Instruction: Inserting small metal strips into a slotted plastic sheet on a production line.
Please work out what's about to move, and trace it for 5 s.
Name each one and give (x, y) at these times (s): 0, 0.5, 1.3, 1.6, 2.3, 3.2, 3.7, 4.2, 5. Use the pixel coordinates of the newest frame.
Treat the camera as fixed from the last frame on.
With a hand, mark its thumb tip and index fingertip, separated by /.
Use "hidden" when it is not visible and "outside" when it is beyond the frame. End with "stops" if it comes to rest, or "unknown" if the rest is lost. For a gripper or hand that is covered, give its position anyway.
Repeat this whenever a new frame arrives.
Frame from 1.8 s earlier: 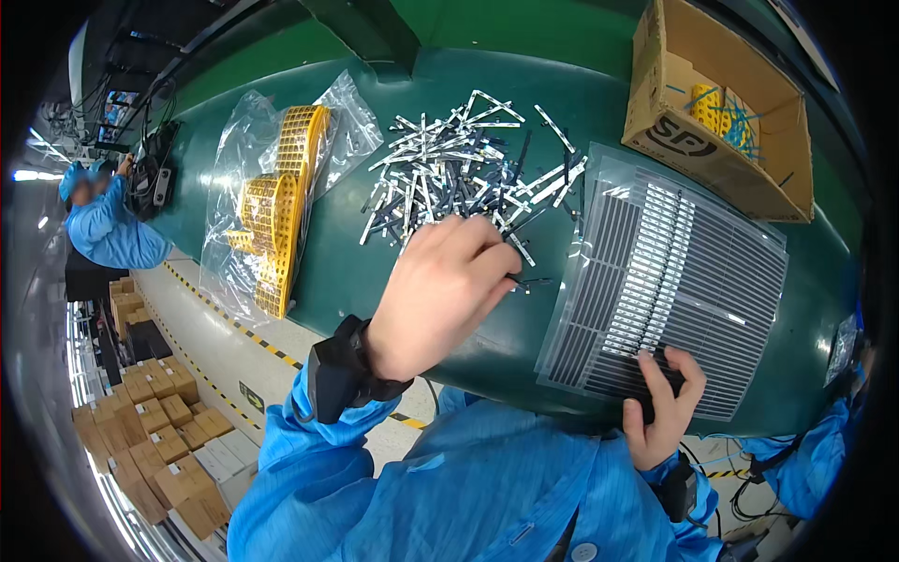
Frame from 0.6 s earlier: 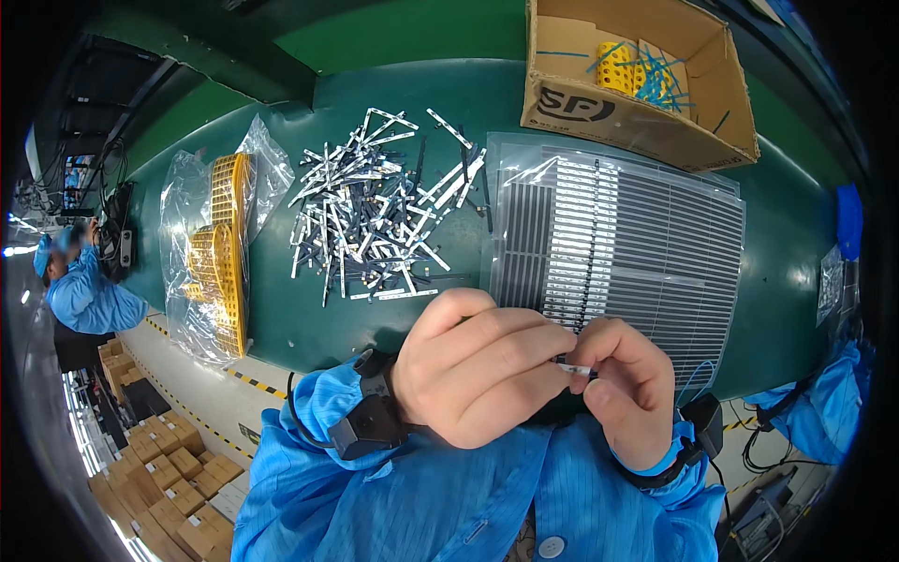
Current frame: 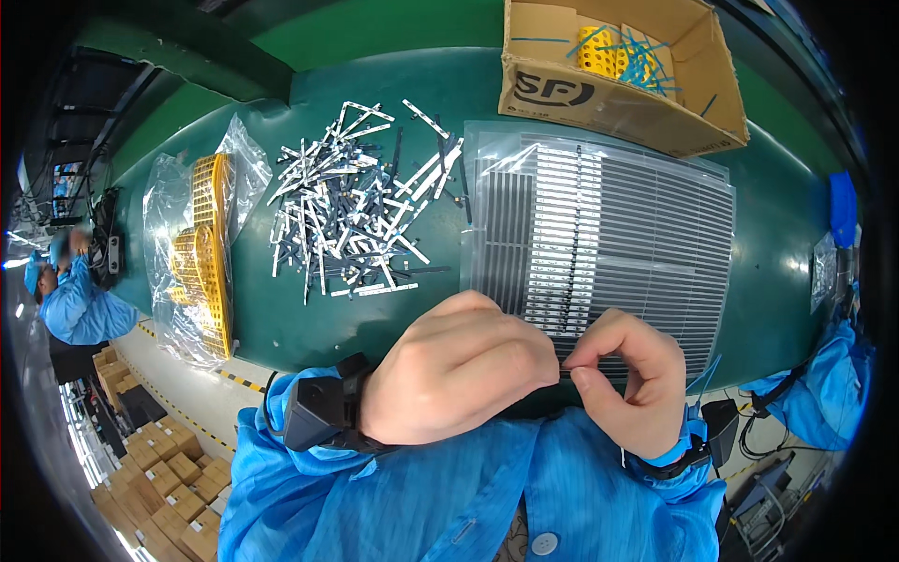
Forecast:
thin white and black metal strip: (565, 370) hidden hidden (460, 369) (497, 350) (533, 420) (527, 423) (574, 360) (559, 351)
thin blue backing film: hidden hidden hidden hidden (709, 110) (699, 95) (699, 95) (699, 95) hidden
left hand: (537, 380)/(546, 373) (522, 413)/(553, 402) (496, 379)/(508, 386) (495, 413)/(487, 417) (500, 368)/(499, 298) (518, 421)/(562, 373) (511, 422)/(555, 374) (476, 364)/(487, 346) (492, 376)/(522, 352)
right hand: (576, 372)/(578, 362) (553, 403)/(555, 394) (517, 380)/(514, 383) (552, 347)/(546, 341) (719, 81)/(718, 73) (545, 425)/(554, 413) (541, 426)/(545, 417) (610, 377)/(611, 372) (593, 367)/(594, 362)

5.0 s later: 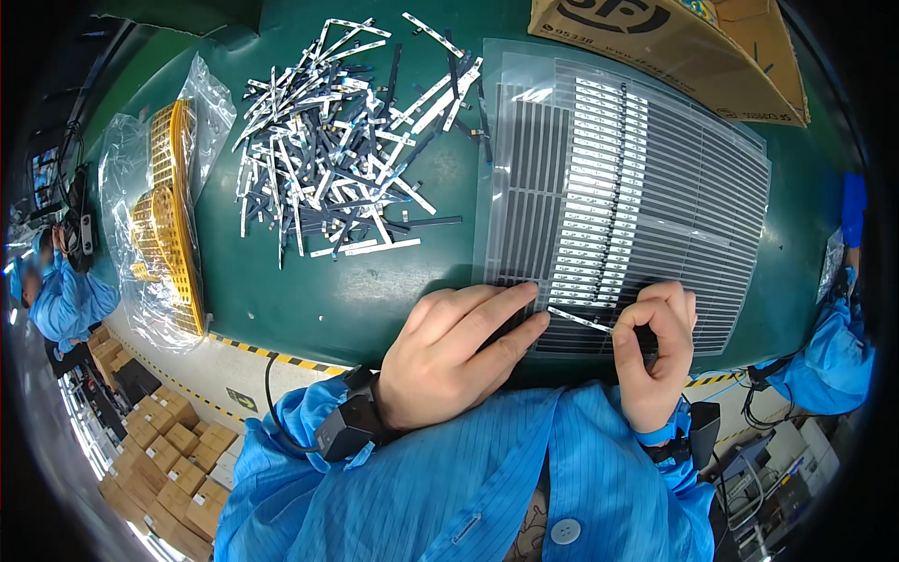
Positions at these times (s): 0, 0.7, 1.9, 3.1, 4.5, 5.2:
left hand: (504, 346)/(542, 321) (507, 353)/(546, 321) (503, 352)/(542, 319) (519, 358)/(560, 314) (407, 202)/(411, 191) (568, 293)/(577, 248)
right hand: (616, 338)/(620, 334) (617, 334)/(621, 331) (609, 326)/(617, 320) (612, 316)/(619, 311) (628, 347)/(634, 309) (616, 315)/(622, 278)

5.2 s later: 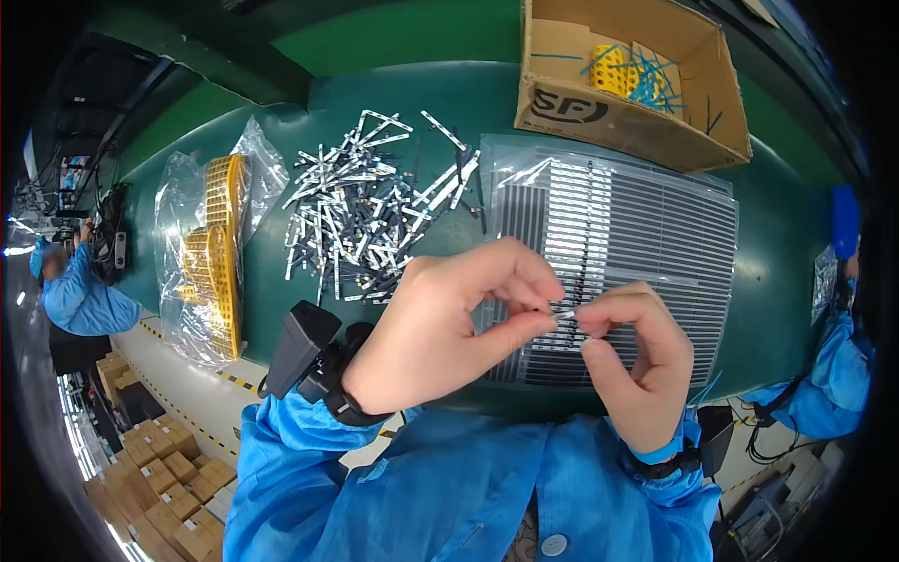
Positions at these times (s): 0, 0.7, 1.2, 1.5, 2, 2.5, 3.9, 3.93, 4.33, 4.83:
thin white and black metal strip: (565, 312) (567, 407) (542, 417) (427, 348) (548, 356) (571, 378) (566, 373) stops
left hand: (541, 326)/(545, 291) (552, 408)/(575, 386) (531, 415)/(523, 410) (433, 367)/(410, 341) (532, 381)/(547, 352) (538, 387)/(585, 291) (494, 383)/(515, 366) (495, 384)/(516, 365) (501, 388)/(526, 363) (502, 387)/(527, 360)
right hand: (583, 344)/(583, 313) (574, 397)/(575, 391) (606, 349)/(603, 343) (729, 128)/(720, 135) (724, 94)/(719, 95) (596, 385)/(613, 360) (598, 379)/(601, 377) stops

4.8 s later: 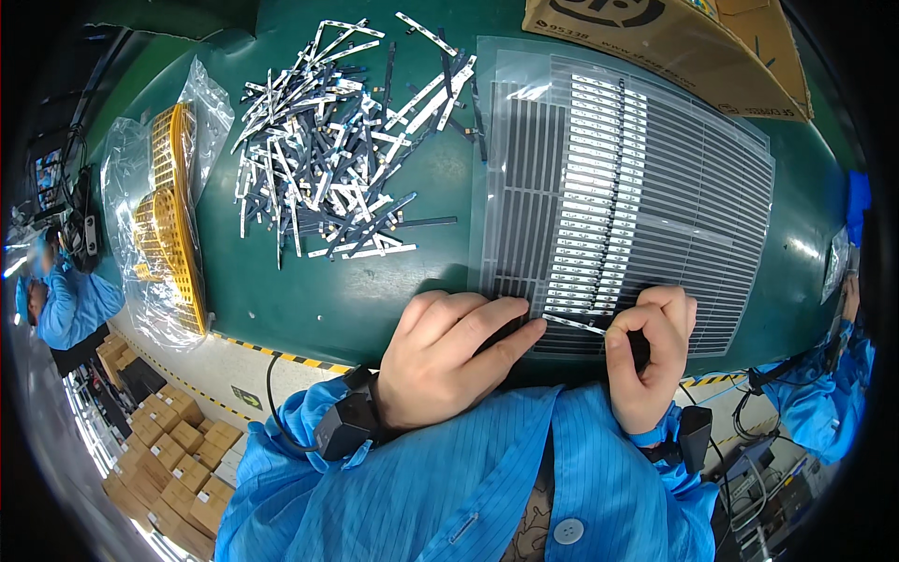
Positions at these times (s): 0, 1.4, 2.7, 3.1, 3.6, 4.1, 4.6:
left hand: (503, 352)/(534, 322) (499, 352)/(536, 324) (518, 348)/(557, 320) (517, 347)/(561, 316) (430, 271)/(427, 251) (380, 206)/(381, 200) (382, 195)/(369, 179)
right hand: (611, 339)/(615, 337) (605, 330)/(612, 325) (608, 321)/(615, 312) (621, 339)/(624, 320) (617, 345)/(610, 318) (619, 350)/(623, 319) (637, 338)/(641, 303)

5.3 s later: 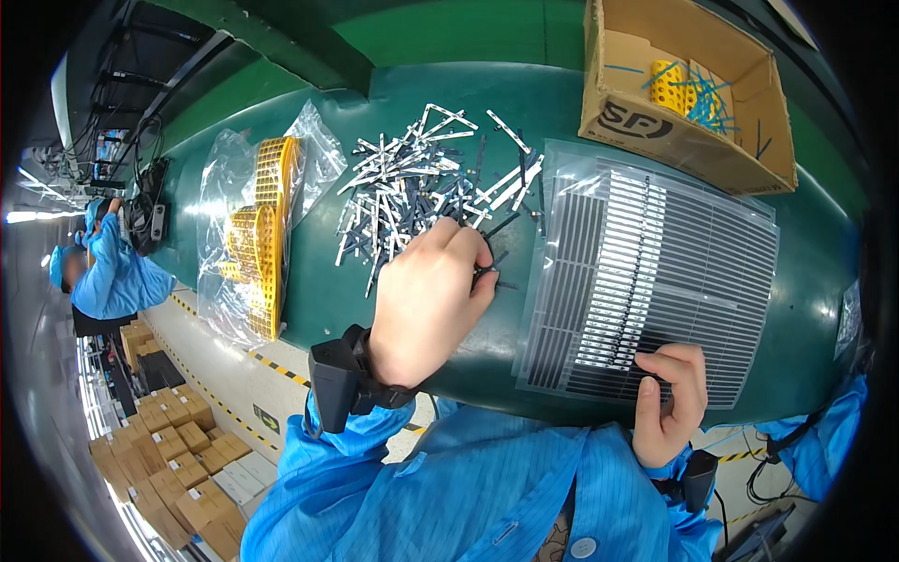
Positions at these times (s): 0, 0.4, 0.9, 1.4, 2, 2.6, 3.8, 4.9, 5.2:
thin white and black metal strip: (486, 270) (503, 284) (509, 284) (538, 322) (579, 377) (601, 392) (580, 450) (602, 405) (593, 417)
left hand: (480, 271)/(474, 263) (478, 277)/(477, 267) (477, 292)/(479, 285) (509, 310)/(521, 311) (569, 381)/(584, 353) (580, 391)/(588, 384) (571, 431)/(576, 422) (570, 406)/(603, 338) (563, 414)/(592, 358)
right hand: (643, 384)/(640, 360) (643, 385)/(641, 361) (641, 382)/(638, 359) (631, 374)/(624, 357) (600, 385)/(607, 385) (616, 402)/(617, 391) (724, 294)/(719, 294) (616, 417)/(630, 399) (606, 424)/(617, 417)

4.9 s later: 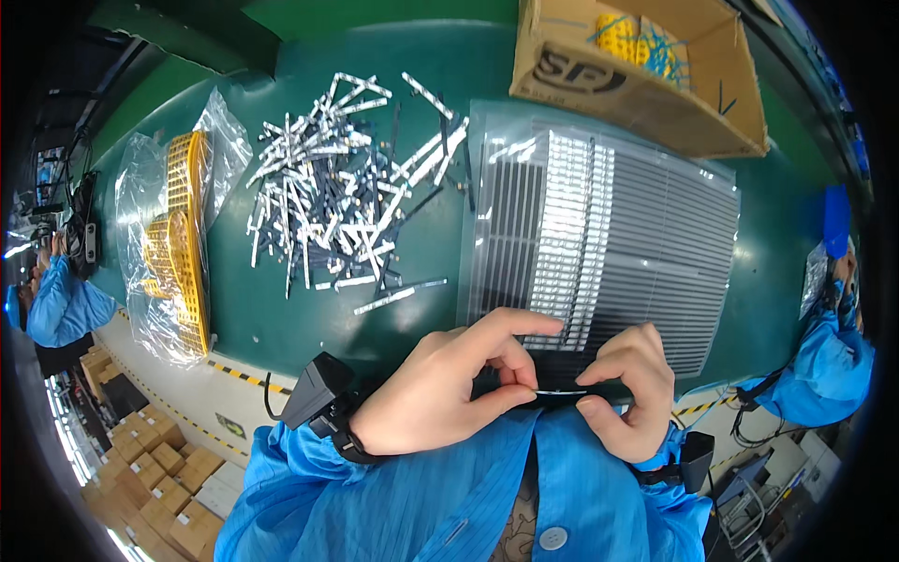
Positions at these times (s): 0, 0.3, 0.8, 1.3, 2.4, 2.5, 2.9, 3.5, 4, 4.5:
thin white and black metal strip: (559, 392) (551, 404) (555, 369) (550, 362) (549, 359) stops
left hand: (524, 396)/(552, 321) (517, 404)/(542, 342) (478, 383)/(497, 375) (489, 389)/(516, 363) unknown
right hand: (576, 402)/(590, 383) (566, 408)/(578, 401) (587, 377)/(592, 375) unknown

